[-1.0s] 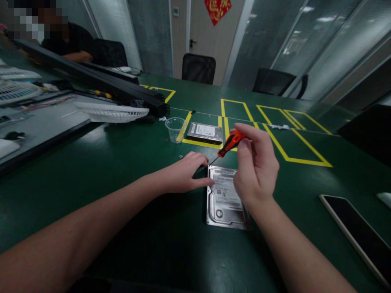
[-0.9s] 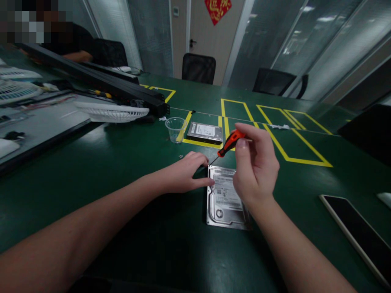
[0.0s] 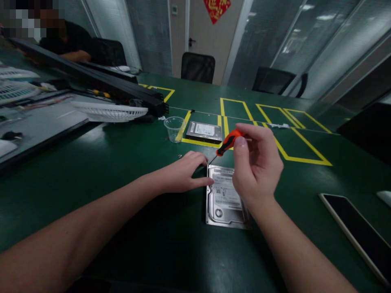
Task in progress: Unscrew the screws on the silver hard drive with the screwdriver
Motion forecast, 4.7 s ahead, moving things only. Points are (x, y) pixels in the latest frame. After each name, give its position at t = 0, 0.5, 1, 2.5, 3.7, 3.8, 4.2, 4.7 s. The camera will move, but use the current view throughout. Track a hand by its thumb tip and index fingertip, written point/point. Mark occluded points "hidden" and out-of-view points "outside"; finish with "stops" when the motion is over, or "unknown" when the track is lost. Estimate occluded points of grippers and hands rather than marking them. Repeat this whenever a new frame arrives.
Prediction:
right hand: (238, 143)/(235, 127) (238, 144)/(232, 125) (236, 144)/(237, 127) (230, 145)/(238, 125) (234, 145)/(233, 125) (242, 145)/(233, 123) (239, 144)/(236, 126) (238, 144)/(234, 126)

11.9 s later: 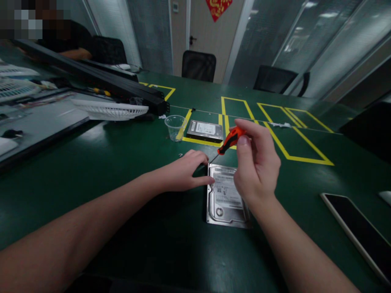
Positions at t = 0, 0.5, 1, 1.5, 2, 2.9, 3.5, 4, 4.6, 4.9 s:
right hand: (242, 141)/(235, 122) (230, 144)/(238, 126) (241, 143)/(235, 121) (229, 143)/(234, 127) (229, 144)/(236, 127) (239, 143)/(235, 125) (237, 144)/(231, 123) (235, 143)/(234, 126) (238, 143)/(235, 124) (238, 143)/(234, 122)

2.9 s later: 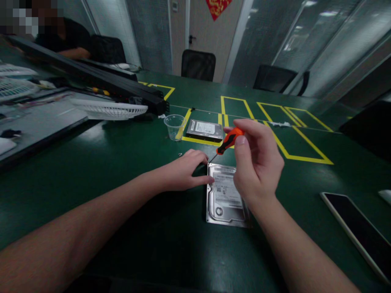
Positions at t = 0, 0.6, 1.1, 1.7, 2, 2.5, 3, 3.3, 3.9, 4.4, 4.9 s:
right hand: (239, 142)/(235, 124) (236, 143)/(231, 122) (234, 142)/(234, 125) (238, 142)/(234, 123) (237, 142)/(234, 121) (228, 143)/(238, 126) (240, 142)/(235, 122) (233, 142)/(234, 122) (239, 142)/(239, 122) (238, 142)/(234, 123) (229, 143)/(232, 122)

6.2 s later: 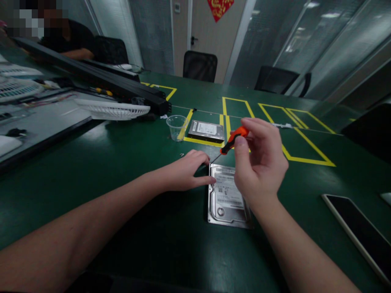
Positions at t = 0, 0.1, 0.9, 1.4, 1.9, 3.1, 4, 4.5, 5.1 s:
right hand: (239, 143)/(241, 121) (235, 143)/(240, 122) (234, 143)/(239, 121) (241, 143)/(239, 119) (235, 143)/(239, 119) (231, 143)/(234, 125) (238, 142)/(242, 123) (227, 144)/(237, 124) (236, 144)/(239, 123)

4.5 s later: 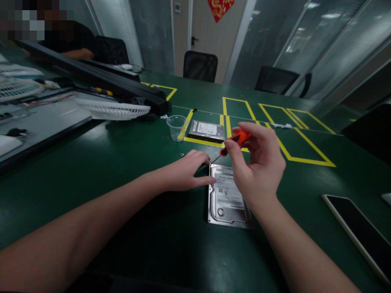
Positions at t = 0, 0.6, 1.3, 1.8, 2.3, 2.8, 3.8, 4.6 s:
right hand: (228, 144)/(238, 125) (236, 144)/(239, 123) (229, 143)/(242, 127) (243, 143)/(240, 122) (233, 143)/(242, 126) (244, 143)/(237, 122) (247, 142)/(240, 122) (243, 141)/(239, 122)

